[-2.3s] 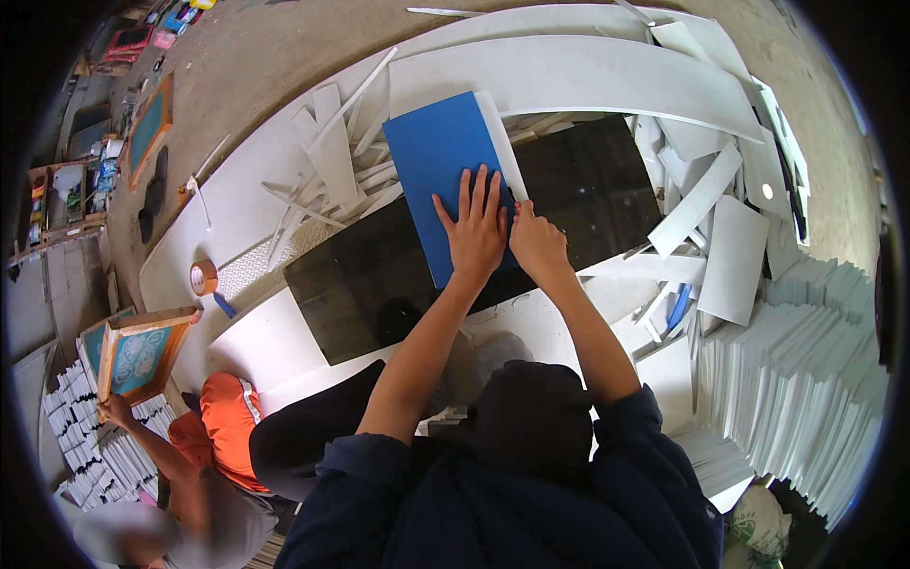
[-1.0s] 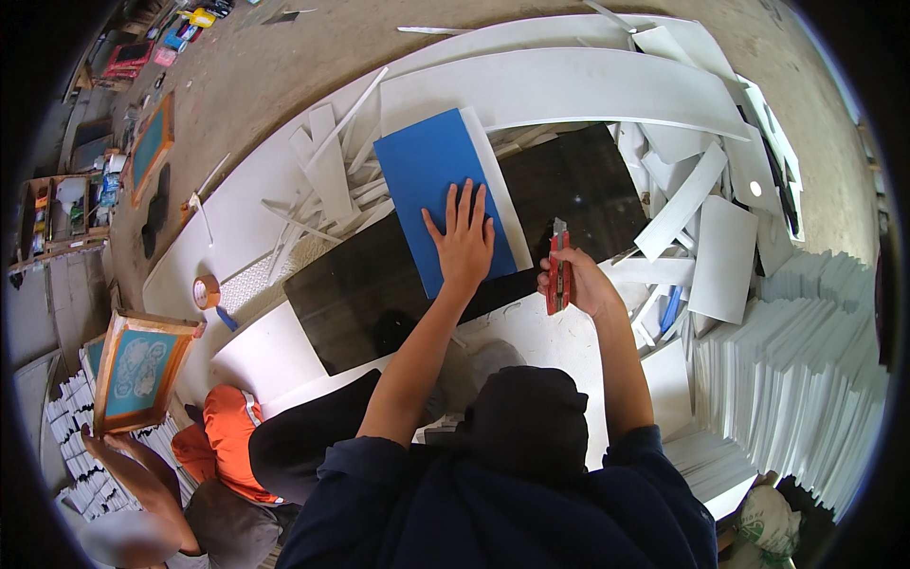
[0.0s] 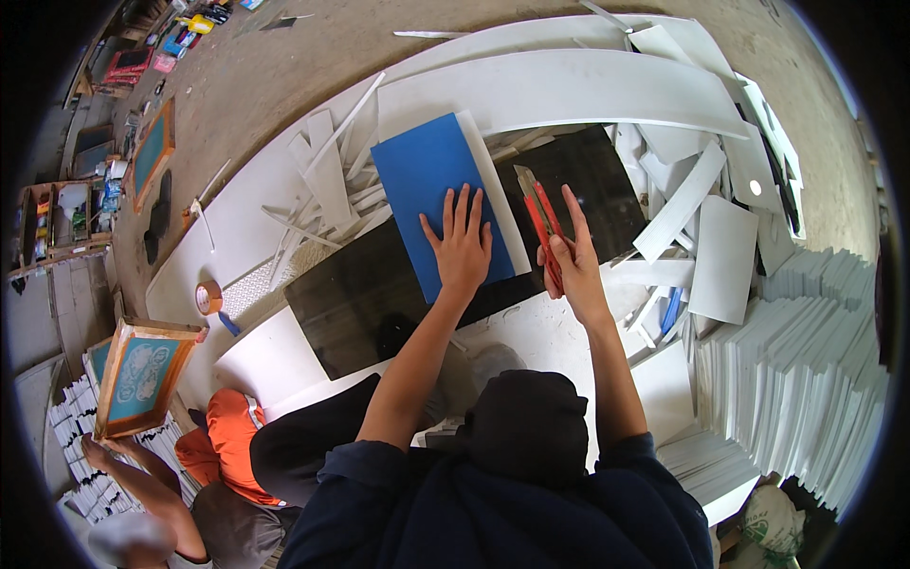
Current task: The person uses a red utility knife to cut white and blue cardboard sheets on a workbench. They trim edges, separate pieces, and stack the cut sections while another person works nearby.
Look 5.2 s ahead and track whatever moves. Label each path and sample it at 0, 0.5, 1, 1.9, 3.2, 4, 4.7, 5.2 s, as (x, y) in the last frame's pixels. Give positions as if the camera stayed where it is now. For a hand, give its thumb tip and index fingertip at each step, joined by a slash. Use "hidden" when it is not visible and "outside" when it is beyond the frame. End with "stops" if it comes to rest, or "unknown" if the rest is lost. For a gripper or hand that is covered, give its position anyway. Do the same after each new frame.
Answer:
red utility knife: (543, 228) (544, 223) (543, 223) (514, 238) hidden hidden (526, 294) (537, 294)
right hand: (553, 235)/(567, 192) (546, 248)/(549, 210) (557, 238)/(543, 222) (513, 252)/(524, 248) (501, 231)/(511, 227) (519, 278)/(523, 271) (526, 301)/(532, 301) (533, 302)/(544, 298)

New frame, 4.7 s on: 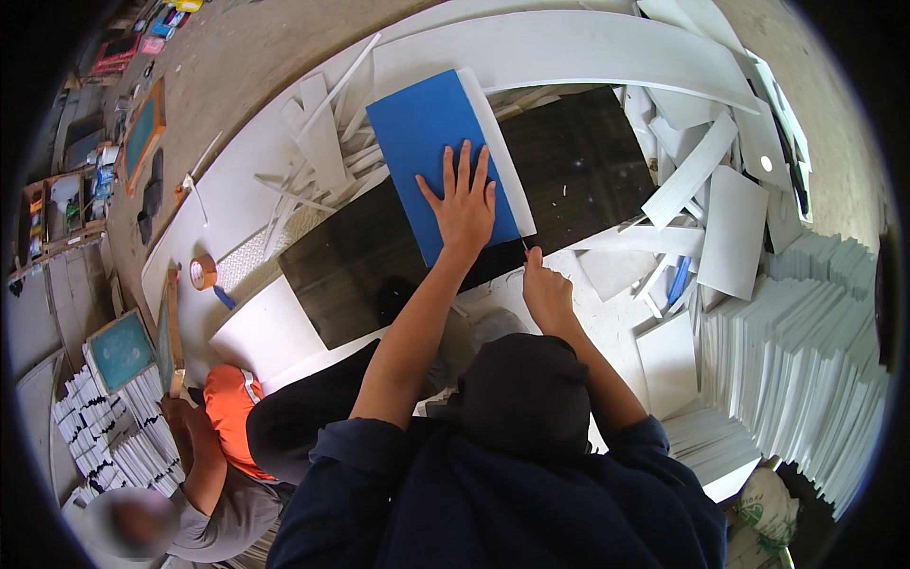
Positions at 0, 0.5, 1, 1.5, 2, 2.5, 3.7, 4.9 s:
red utility knife: (530, 257) (541, 257) (503, 182) (515, 212) (526, 241) (535, 267) (581, 194) (581, 194)
blue rectangular sheet: (441, 164) (441, 164) (441, 164) (441, 164) (441, 164) (441, 164) (448, 156) (204, 163)
white rectangular sheet: (499, 151) (499, 151) (499, 151) (499, 151) (499, 151) (499, 151) (497, 136) (288, 78)
right hand: (530, 265)/(536, 265) (538, 266)/(549, 262) (504, 190)/(514, 188) (507, 196)/(516, 193) (526, 244)/(529, 240) (533, 276)/(542, 271) (514, 169)/(531, 162) (260, 258)/(340, 120)

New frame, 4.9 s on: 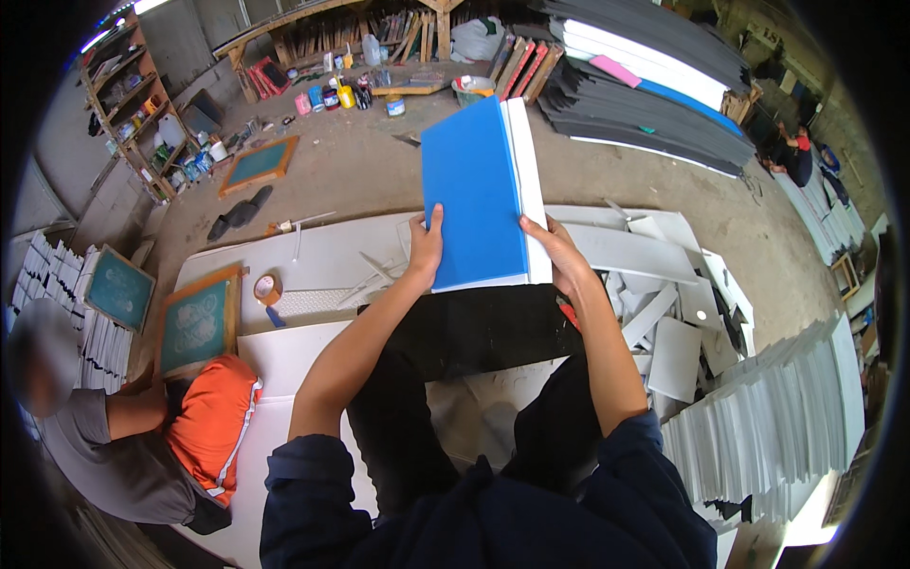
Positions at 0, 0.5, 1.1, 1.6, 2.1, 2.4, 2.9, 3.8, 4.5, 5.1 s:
red utility knife: (569, 313) (569, 313) (569, 313) (571, 316) (565, 306) (535, 298) (531, 291) (556, 282) (545, 279) (536, 290)
blue rectangular sheet: (473, 196) (507, 209) (494, 287) (483, 319) (486, 315) (488, 326) stops
white rectangular sheet: (528, 193) (539, 210) (533, 285) (522, 315) (528, 306) stops
left hand: (439, 203)/(430, 218) (482, 219)/(510, 236) (473, 293)/(461, 295) (465, 321)/(447, 295) (516, 309)/(513, 262) (518, 320)/(515, 271) (517, 321)/(527, 280) (519, 314)/(524, 284) (526, 248)/(535, 255) (520, 325)/(518, 277)
right hand: (521, 217)/(520, 215) (546, 225)/(534, 212) (539, 308)/(544, 300) (574, 337)/(581, 319) (562, 321)/(567, 322) (534, 313)/(542, 315) (531, 308)/(536, 305) (557, 297)/(556, 283) (552, 298)/(550, 291) (537, 309)/(544, 302)

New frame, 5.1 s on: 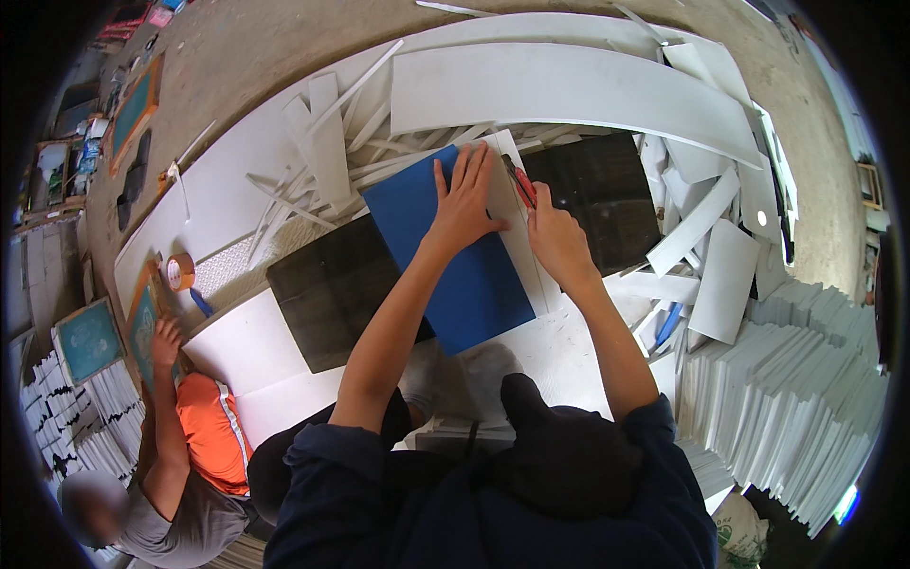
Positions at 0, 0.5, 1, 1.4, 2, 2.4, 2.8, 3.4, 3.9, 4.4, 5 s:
red utility knife: (526, 189) (518, 186) (532, 233) (541, 274) (550, 283) (543, 269) (564, 303) (527, 217) (524, 214) stops
blue rectangular sheet: (449, 248) (449, 248) (449, 248) (449, 248) (444, 207) (442, 201) (439, 226) stops
white rectangular sheet: (516, 230) (516, 230) (516, 230) (516, 230) (517, 186) (512, 181) (503, 190) stops
right hand: (530, 214)/(541, 195) (524, 205)/(531, 187) (538, 246)/(542, 236) (544, 286)/(548, 276) (546, 297)/(555, 285) (544, 282)/(549, 276) (557, 309)/(566, 301) (524, 225)/(536, 226) (524, 224)/(534, 227) (519, 224)/(531, 225) (513, 231)/(529, 220)

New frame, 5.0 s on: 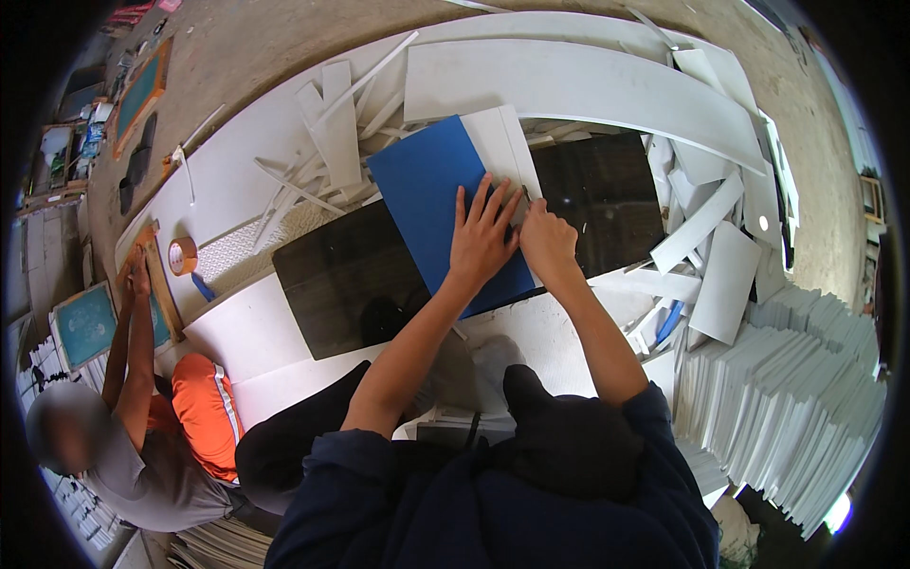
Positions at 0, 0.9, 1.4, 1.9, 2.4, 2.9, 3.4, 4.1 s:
red utility knife: (532, 203) (536, 229) (552, 309) (598, 241) (606, 229) stops
white rectangular sheet: (509, 175) (509, 175) (509, 175) (509, 175) (518, 199) (585, 119) (357, 75) (487, 208)
left hand: (517, 230)/(521, 193) (513, 231)/(520, 196) (513, 229)/(519, 196) (503, 224)/(496, 190) (439, 234)/(401, 214) (407, 153)/(375, 139) (241, 78)/(362, 39) (419, 169)/(313, 120)
right hand: (522, 224)/(539, 213) (532, 235)/(541, 237) (550, 321)/(558, 321) (595, 240)/(604, 238) (529, 211)/(551, 194) (625, 124)/(639, 124) (615, 133)/(412, 58) (643, 51)/(618, 28)

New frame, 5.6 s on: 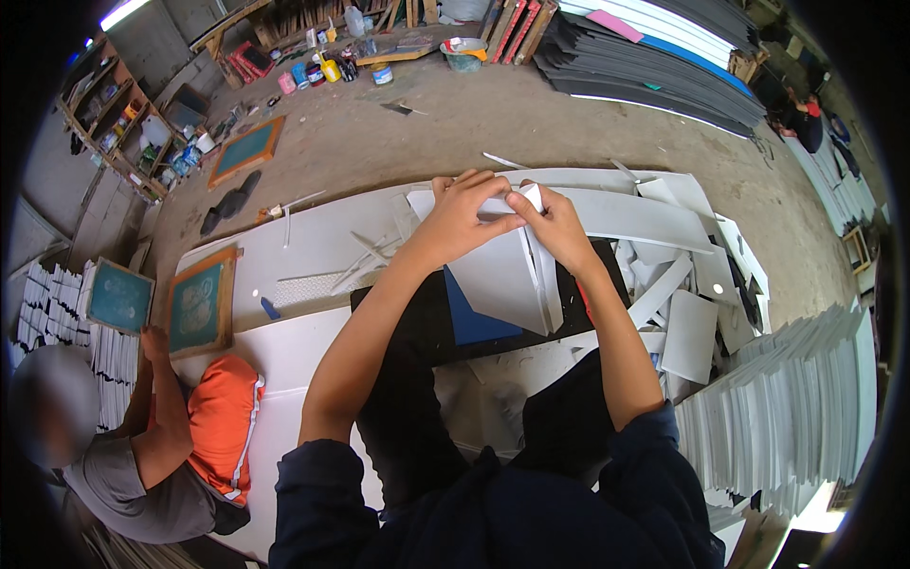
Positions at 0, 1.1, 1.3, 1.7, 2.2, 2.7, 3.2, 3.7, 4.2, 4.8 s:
red utility knife: (586, 299) (586, 299) (586, 299) (590, 288) (607, 206) (569, 210) (552, 209) (559, 218) (558, 222) (560, 240)
white rectangular sheet: (498, 260) (521, 240) (533, 232) (544, 232) (525, 227) (498, 231) (495, 230) (502, 235) (501, 239) (507, 232)
left hand: (522, 227)/(505, 201) (546, 217)/(535, 205) (556, 214)/(547, 203) (562, 216)/(557, 207) (544, 193)/(538, 182) (528, 192)/(521, 181) (526, 195)/(520, 184) (534, 201)/(531, 189) (533, 203)/(529, 192) (525, 183)/(518, 171)
right hand: (509, 196)/(516, 209) (585, 220)/(590, 228) (590, 292)/(601, 287) (581, 306)/(590, 292) (606, 241)/(612, 233) (575, 245)/(582, 237) (557, 243)/(569, 238) (563, 254)/(570, 246) (561, 259)/(569, 251) (563, 264)/(570, 258)

